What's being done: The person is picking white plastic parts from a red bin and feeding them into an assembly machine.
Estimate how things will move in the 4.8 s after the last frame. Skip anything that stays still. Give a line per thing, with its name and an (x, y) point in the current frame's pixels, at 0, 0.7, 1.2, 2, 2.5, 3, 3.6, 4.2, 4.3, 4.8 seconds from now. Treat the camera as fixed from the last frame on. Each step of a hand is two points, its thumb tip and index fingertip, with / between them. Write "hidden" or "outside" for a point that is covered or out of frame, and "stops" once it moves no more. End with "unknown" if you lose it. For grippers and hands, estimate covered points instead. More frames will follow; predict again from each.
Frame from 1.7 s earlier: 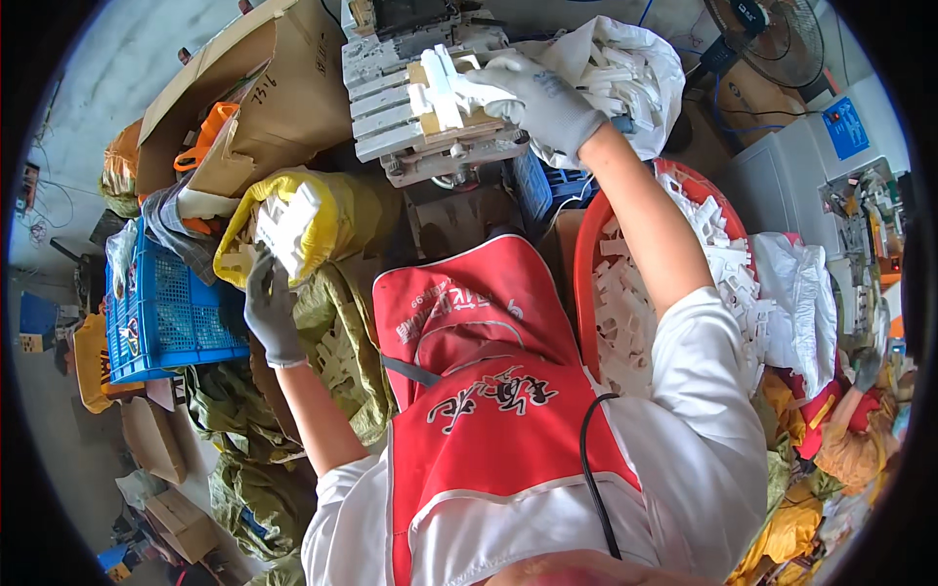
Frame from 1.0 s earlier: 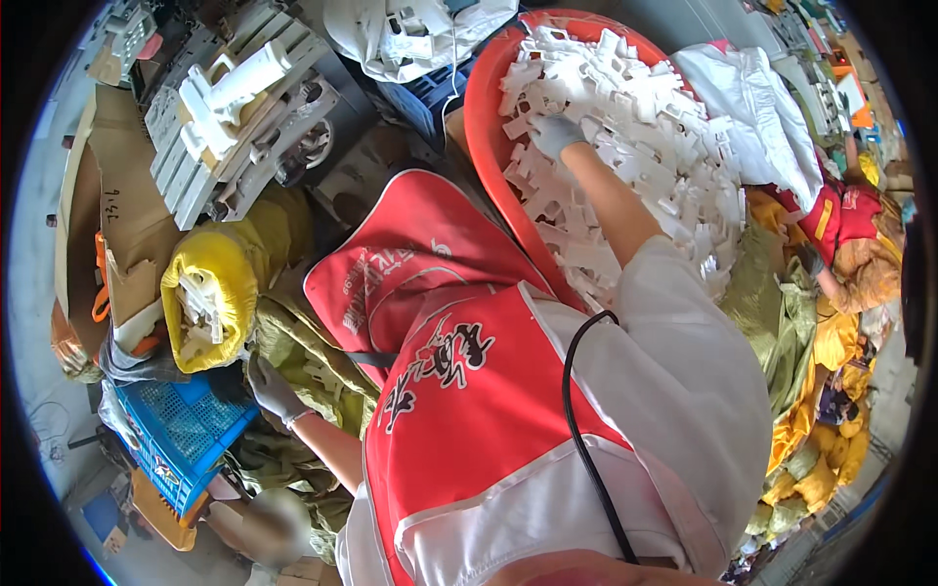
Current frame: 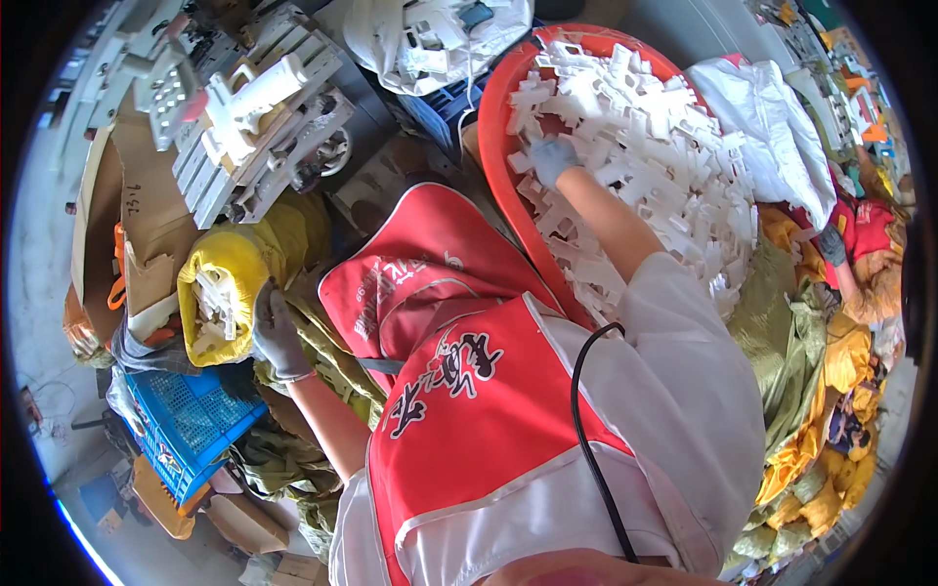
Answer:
white plastic toy gun shell: (246, 105) (282, 93) (217, 198) hidden hidden hidden hidden hidden hidden hidden
white plastic toy gun shell: hidden (560, 128) (255, 91) (252, 107) (252, 107) (252, 107) (233, 106) (229, 328) (240, 335) hidden
white plastic toy gun shell: hidden hidden hidden hidden (522, 112) (542, 100) (406, 20) (252, 104) stops
left hand: (274, 295)/(270, 284) (217, 159)/(202, 138) (200, 260)/(188, 254) (273, 370)/(268, 366) (285, 351)/(284, 344) (208, 238)/(194, 222) (214, 160)/(197, 141) (246, 364)/(235, 357) (256, 373)/(248, 367) (273, 361)/(268, 355)
right hand: (538, 165)/(524, 143) (593, 140)/(587, 114) (330, 54)/(312, 39) (534, 161)/(538, 150) (506, 144)/(513, 131) (560, 127)/(554, 111) (455, 52)/(439, 28) (340, 65)/(315, 32) (447, 58)/(434, 36) (517, 142)/(525, 131)

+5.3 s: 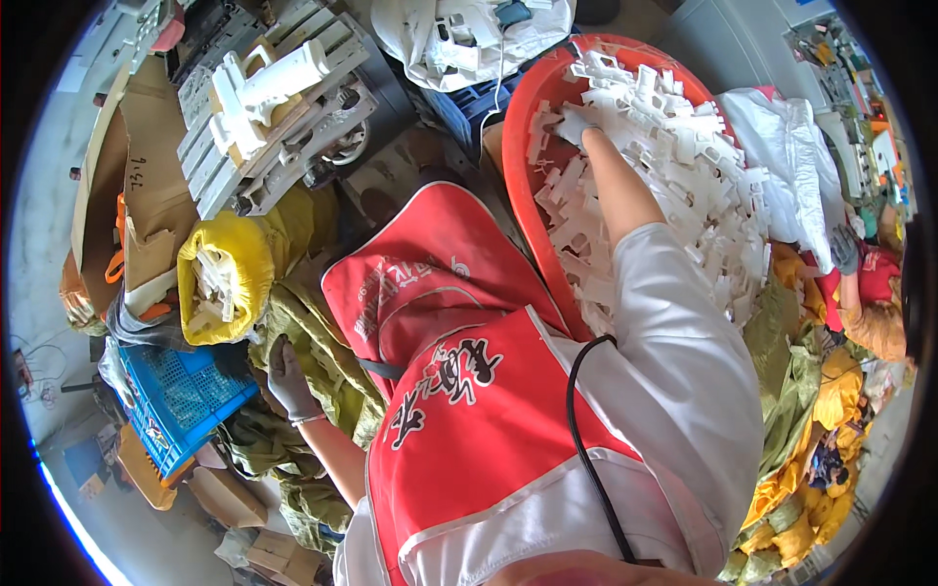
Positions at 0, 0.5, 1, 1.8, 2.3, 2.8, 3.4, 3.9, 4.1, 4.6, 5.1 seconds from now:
white plastic toy gun shell: (259, 94) (259, 94) (259, 94) (212, 291) (293, 353) hidden hidden hidden hidden hidden hidden
white plastic toy gun shell: hidden (557, 176) (570, 180) (257, 103) (257, 100) (257, 100) (257, 100) (257, 100) (237, 102) (222, 322) (263, 341)
white plastic toy gun shell: hidden hidden hidden hidden hidden (554, 169) (576, 146) (546, 113) (507, 51) (263, 87) (255, 84)
left hand: (284, 347)/(282, 338) (261, 321)/(255, 309) (212, 180)/(194, 162) (225, 325)/(215, 317) (272, 377)/(265, 374) (280, 335)/(275, 326) (211, 253)/(202, 237) (238, 139)/(215, 116) (222, 151)/(199, 133) (236, 353)/(227, 348) (270, 372)/(263, 370)
right hand: (550, 124)/(551, 109) (579, 179)/(568, 160) (584, 195)/(580, 168) (317, 78)/(270, 68) (581, 150)/(583, 136) (556, 192)/(567, 162) (595, 139)/(568, 133) (570, 147)/(561, 111) (535, 95)/(526, 54) (297, 89)/(257, 78) (543, 109)/(533, 87)

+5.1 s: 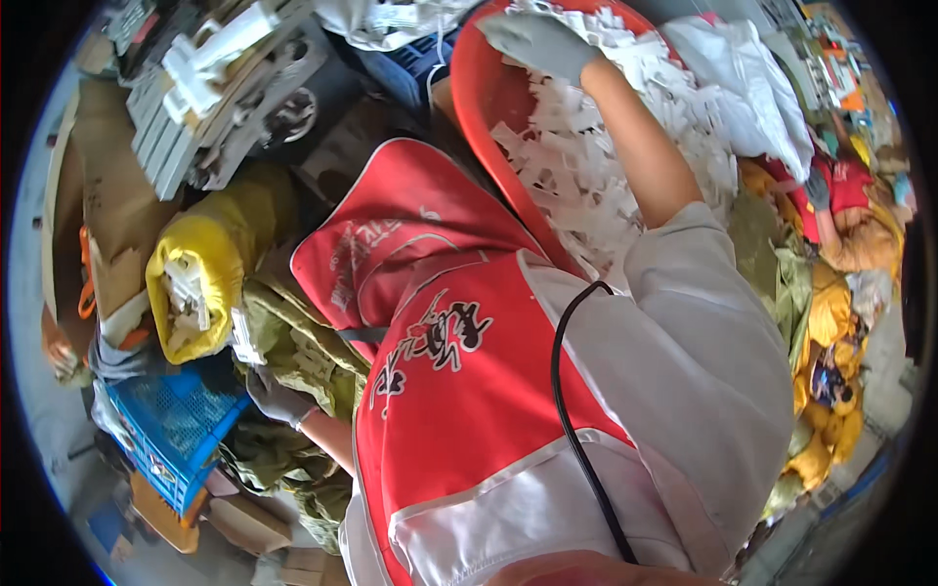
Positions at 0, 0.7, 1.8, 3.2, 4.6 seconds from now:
white plastic toy gun shell: hidden hidden (471, 30) (214, 70) (214, 70)
left hand: (257, 369)/(250, 369) (258, 332)/(254, 327) (191, 119)/(171, 101) (265, 344)/(260, 340) (185, 135)/(162, 112)
right hand: (490, 47)/(477, 30) (536, 89)/(544, 77) (527, 41)/(514, 24) (562, 120)/(557, 109) (566, 78)/(568, 60)

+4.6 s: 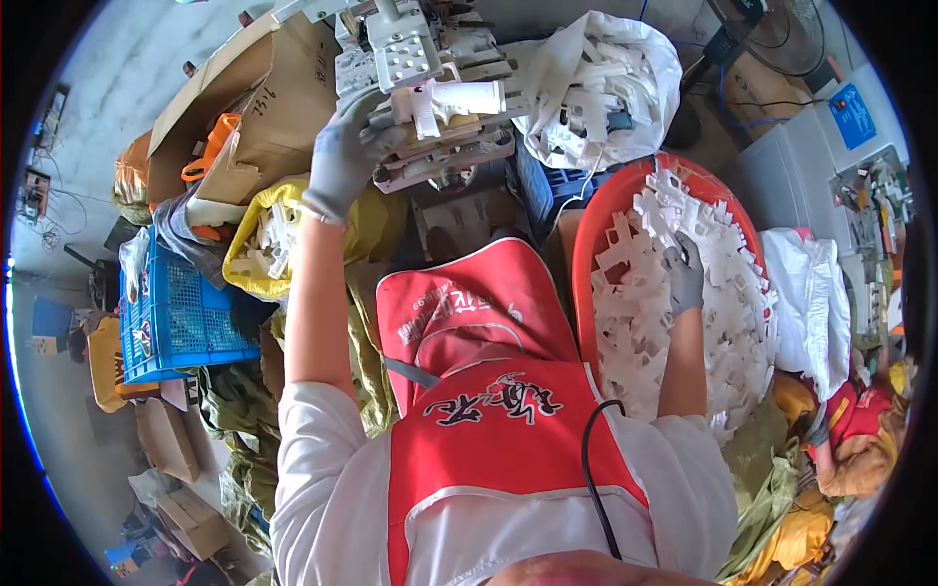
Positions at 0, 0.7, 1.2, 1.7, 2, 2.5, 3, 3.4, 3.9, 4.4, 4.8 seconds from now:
white plastic toy gun shell: (441, 101) (317, 206) (318, 249) (318, 329) hidden hidden hidden hidden hidden hidden hidden
white plastic toy gun shell: (663, 227) (434, 92) (434, 96) (443, 97) (443, 97) (443, 97) (443, 97) (441, 97) (334, 153) (293, 291) hidden
white plastic toy gun shell: hidden hidden hidden hidden hidden (627, 238) (619, 261) (644, 221) (445, 87) (446, 97) (446, 97)
left hand: (391, 126)/(385, 95) (305, 240)/(296, 230) (307, 288)/(302, 279) (296, 346)/(291, 340) (309, 326)/(306, 321) (319, 318)/(319, 313) (326, 244)/(325, 232) (399, 119)/(393, 100) (313, 196)/(302, 183) (288, 324)/(281, 318) (310, 309)/(306, 301)
right hand: (668, 251)/(676, 236) (490, 96)/(468, 74) (476, 105)/(452, 79) (623, 220)/(624, 212) (605, 256)/(609, 258) (616, 247)/(620, 252) (627, 274)/(635, 265) (647, 247)/(651, 233) (501, 100)/(482, 69) (636, 201)/(634, 184) (654, 285)/(653, 269)

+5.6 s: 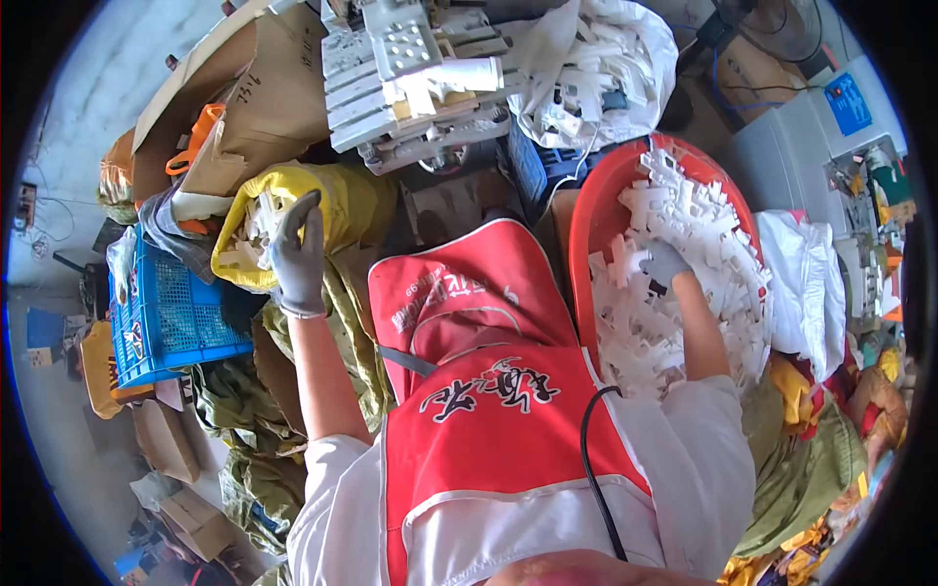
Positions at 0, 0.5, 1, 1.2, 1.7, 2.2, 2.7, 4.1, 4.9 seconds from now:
white plastic toy gun shell: (437, 81) (433, 74) (313, 176) (300, 221) hidden hidden hidden hidden hidden
white plastic toy gun shell: (627, 261) (620, 164) (433, 71) (436, 76) (436, 76) (436, 76) (436, 76) (289, 275) hidden
white plastic toy gun shell: hidden hidden hidden hidden hidden (622, 243) (613, 201) (425, 87) (435, 72)
left hand: (314, 212)/(314, 198) (388, 97)/(381, 74) (299, 219)/(287, 209) (288, 269)/(278, 259) (286, 324)/(280, 320) (299, 288)/(296, 278) (311, 165)/(313, 144) (288, 307)/(279, 302) (315, 306)/(315, 296)
right hand: (645, 263)/(642, 242) (654, 194)/(651, 176) (493, 72)/(477, 52) (503, 82)/(487, 49) (641, 272)/(644, 264) (630, 256)/(634, 247) (629, 225)/(621, 211) (480, 84)/(456, 52) (612, 292)/(616, 278)

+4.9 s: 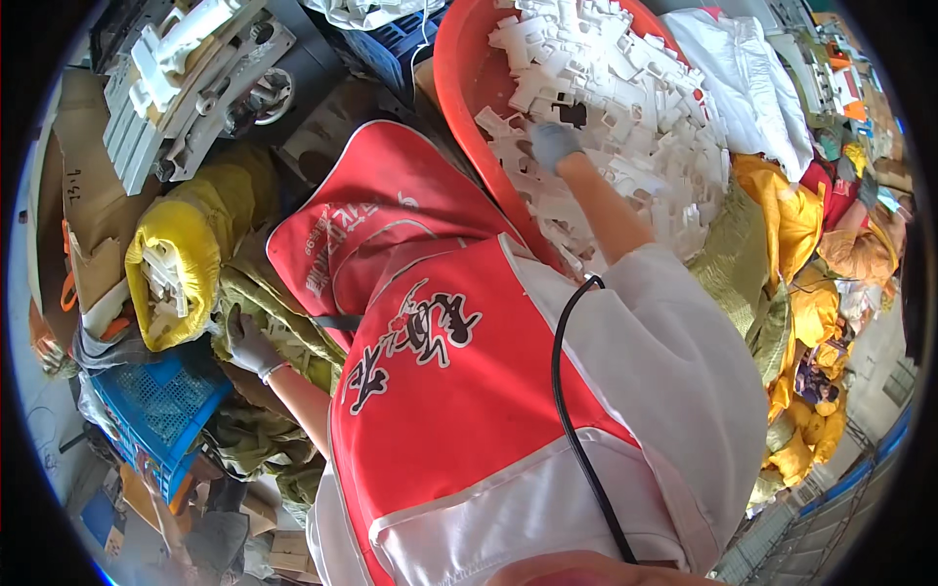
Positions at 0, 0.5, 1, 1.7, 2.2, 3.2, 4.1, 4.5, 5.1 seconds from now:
white plastic toy gun shell: (173, 47) (173, 47) (173, 47) (173, 47) (156, 44) (250, 331) hidden hidden hidden
white plastic toy gun shell: hidden hidden hidden (495, 99) outside (173, 48) (173, 48) (165, 50) (159, 302)
white plastic toy gun shell: hidden hidden hidden hidden hidden hidden (503, 75) outside (178, 53)
left hand: (241, 317)/(236, 308) (250, 318)/(246, 308) (242, 297)/(238, 286) (161, 232)/(153, 218) (139, 101)/(126, 88) (234, 357)/(229, 357) (139, 213)/(124, 200) (151, 106)/(137, 86) (185, 326)/(176, 323)
right hand: (524, 143)/(523, 127) (523, 106)/(526, 95) (520, 117)/(526, 108) (501, 120)/(502, 101) outside (538, 91)/(538, 81) (534, 98)/(528, 72) (495, 8)/outside (235, 11)/(212, 8)

